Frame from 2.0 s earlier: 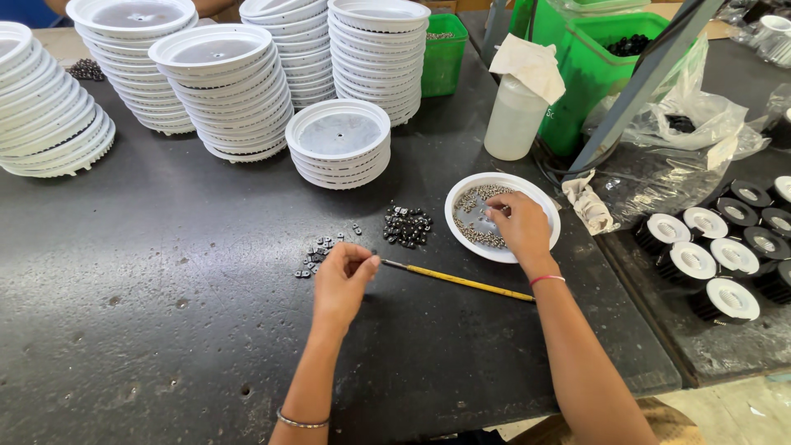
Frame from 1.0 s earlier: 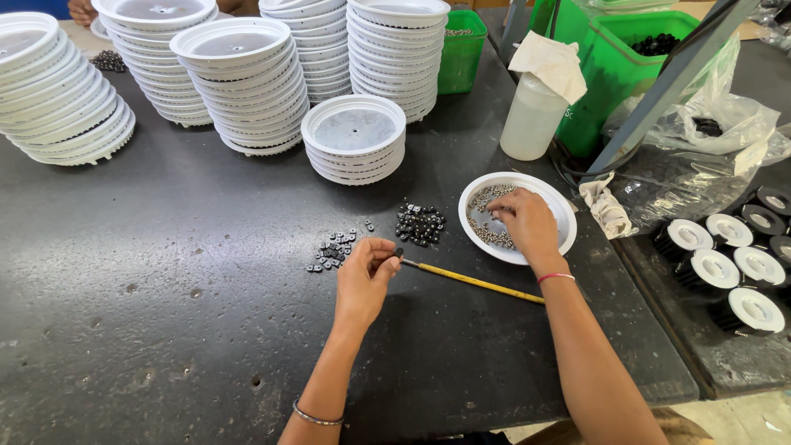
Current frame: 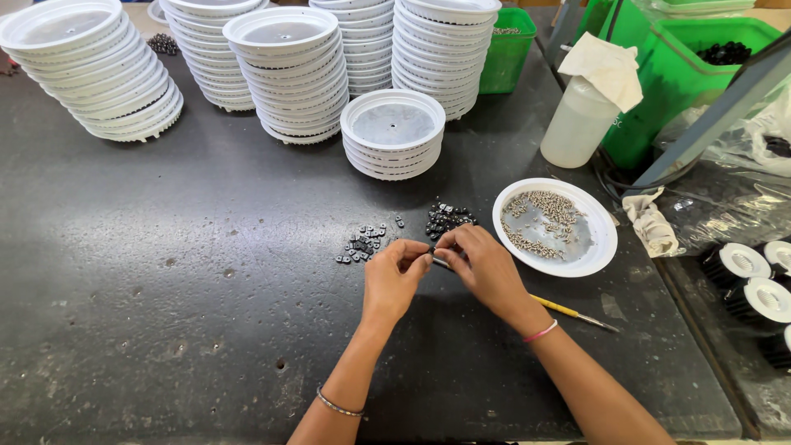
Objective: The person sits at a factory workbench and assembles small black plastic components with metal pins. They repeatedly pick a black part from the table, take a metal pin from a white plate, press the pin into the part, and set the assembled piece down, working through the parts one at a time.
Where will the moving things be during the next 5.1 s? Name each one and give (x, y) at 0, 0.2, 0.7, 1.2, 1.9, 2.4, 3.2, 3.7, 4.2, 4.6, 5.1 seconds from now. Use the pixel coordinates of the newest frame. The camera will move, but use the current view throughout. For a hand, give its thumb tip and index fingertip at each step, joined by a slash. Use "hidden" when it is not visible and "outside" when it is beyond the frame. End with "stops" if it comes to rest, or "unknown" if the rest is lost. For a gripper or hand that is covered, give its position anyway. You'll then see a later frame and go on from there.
small black plastic part: (430, 250) (430, 250) (435, 250) (442, 257) (419, 234) (413, 235) (409, 240) (428, 245) (439, 248) (440, 250) (443, 257)
tiny metal pin: hidden hidden hidden hidden hidden hidden (467, 227) (449, 236) (443, 250) (442, 252) hidden
left hand: (427, 257)/(425, 250) (427, 256)/(424, 251) (432, 257)/(430, 250) (437, 261)/(435, 253) (419, 240)/(421, 232) (409, 239)/(416, 236) (410, 243)/(416, 246) (426, 250)/(432, 242) (437, 255)/(435, 252) (438, 257)/(435, 254) (439, 264)/(436, 257)
right hand: (439, 255)/(444, 248) (437, 255)/(442, 249) (444, 253)/(441, 244) (460, 254)/(451, 248) (535, 219)/(533, 210) (528, 223)/(530, 221) (474, 233)/(472, 225) (463, 239)/(456, 233) (453, 253)/(453, 245) (449, 255)/(450, 247) (451, 259)/(448, 256)

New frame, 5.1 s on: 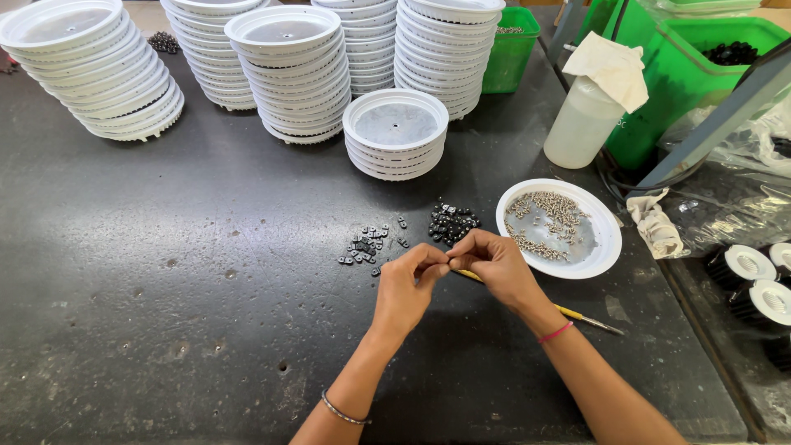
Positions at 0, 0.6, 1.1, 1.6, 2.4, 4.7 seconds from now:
small black plastic part: hidden hidden hidden (389, 269) (434, 254) hidden
left hand: (445, 267)/(442, 260) (384, 243)/(380, 237) (369, 256)/(368, 254) (383, 275)/(379, 264) (426, 258)/(430, 246) (494, 236)/(488, 231)
right hand: (457, 261)/(453, 258) (484, 234)/(483, 225) (495, 229)/(493, 224) (568, 198)/(569, 192) (542, 222)/(540, 217) (513, 265)/(507, 257)

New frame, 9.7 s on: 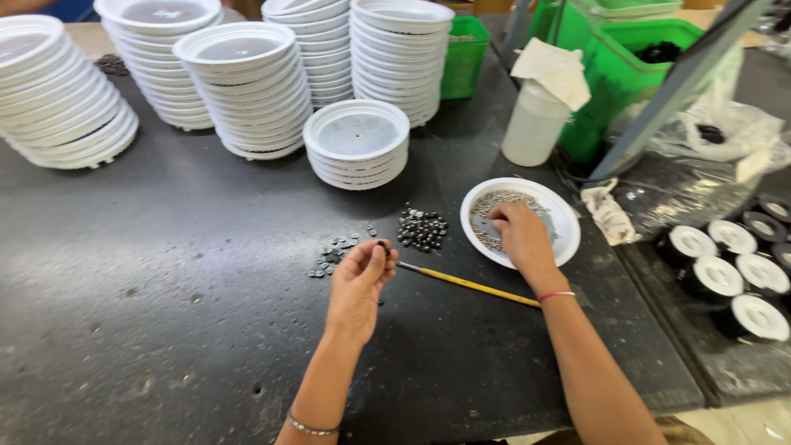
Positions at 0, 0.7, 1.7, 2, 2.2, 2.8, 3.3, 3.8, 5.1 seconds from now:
yellow-handled thin tool: (486, 289) (486, 289) (486, 289) (486, 289) (486, 289) (486, 289) (486, 289) (486, 289) (464, 278)
small black plastic part: (382, 245) (392, 246) (381, 251) (385, 246) (396, 248) (410, 255) (409, 261) (420, 256) (369, 243)
tiny metal pin: hidden hidden (434, 232) (423, 239) (417, 248) (412, 256) hidden hidden hidden
left hand: (378, 250)/(386, 245) (386, 250)/(397, 246) (380, 253)/(386, 255) (382, 249)/(389, 249) (389, 252)/(396, 246) (404, 260)/(405, 257) (409, 267)/(406, 266) (419, 268)/(417, 251) (366, 246)/(370, 237)
right hand: (496, 223)/(494, 217) (483, 222)/(485, 219) (443, 234)/(439, 230) (436, 240)/(429, 235) (433, 247)/(425, 243) (420, 258)/(422, 252) (418, 264)/(414, 258) (427, 251)/(424, 249) (419, 269)/(416, 256)

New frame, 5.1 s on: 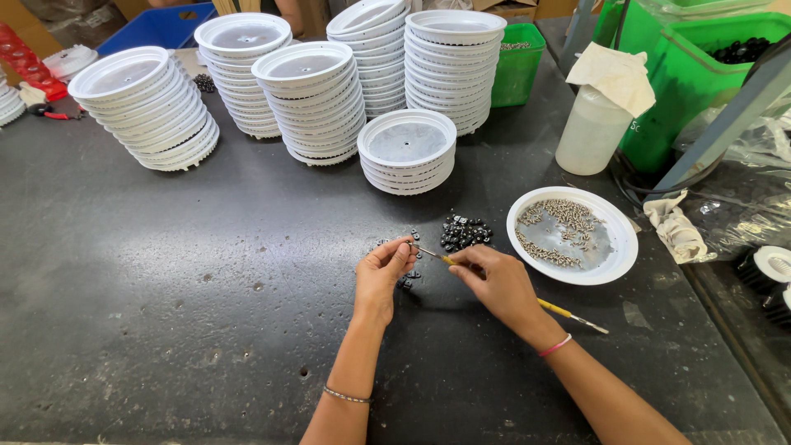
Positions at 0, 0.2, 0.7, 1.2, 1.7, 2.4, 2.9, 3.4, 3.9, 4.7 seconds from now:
right hand: (454, 270)/(451, 257) (454, 269)/(452, 257) (455, 271)/(455, 260) (451, 274)/(460, 265) (456, 270)/(463, 262) (462, 263)/(465, 262) (465, 264)/(470, 261) (467, 263)/(469, 262) (468, 260)/(470, 259) (457, 274)/(470, 262)

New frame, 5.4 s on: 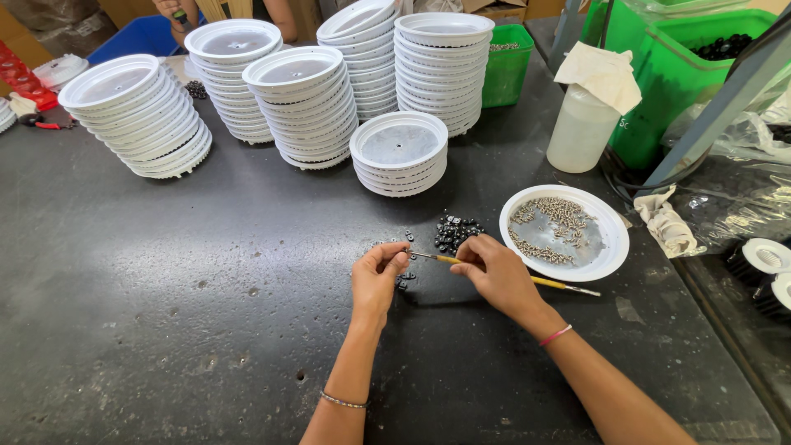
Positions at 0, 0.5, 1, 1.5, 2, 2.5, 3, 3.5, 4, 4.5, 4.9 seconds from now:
yellow-handled thin tool: (503, 273) (514, 288) (508, 299) stops
left hand: (404, 255)/(407, 245) (404, 255)/(407, 243) (431, 275)/(427, 250) (395, 257)/(378, 231) (371, 254)/(356, 233) (364, 256)/(352, 236) (370, 256)/(361, 236) (379, 260)/(372, 242) (352, 240)/(344, 229) (365, 238)/(359, 226) (365, 243)/(361, 230)
right hand: (454, 270)/(463, 262) (461, 270)/(464, 266) (442, 275)/(438, 267) (463, 241)/(461, 227) (438, 246)/(422, 234) (377, 220)/(381, 199) (435, 277)/(436, 261) (473, 303)/(475, 295) (462, 310)/(462, 301) (473, 302)/(479, 295) (467, 300)/(474, 295)

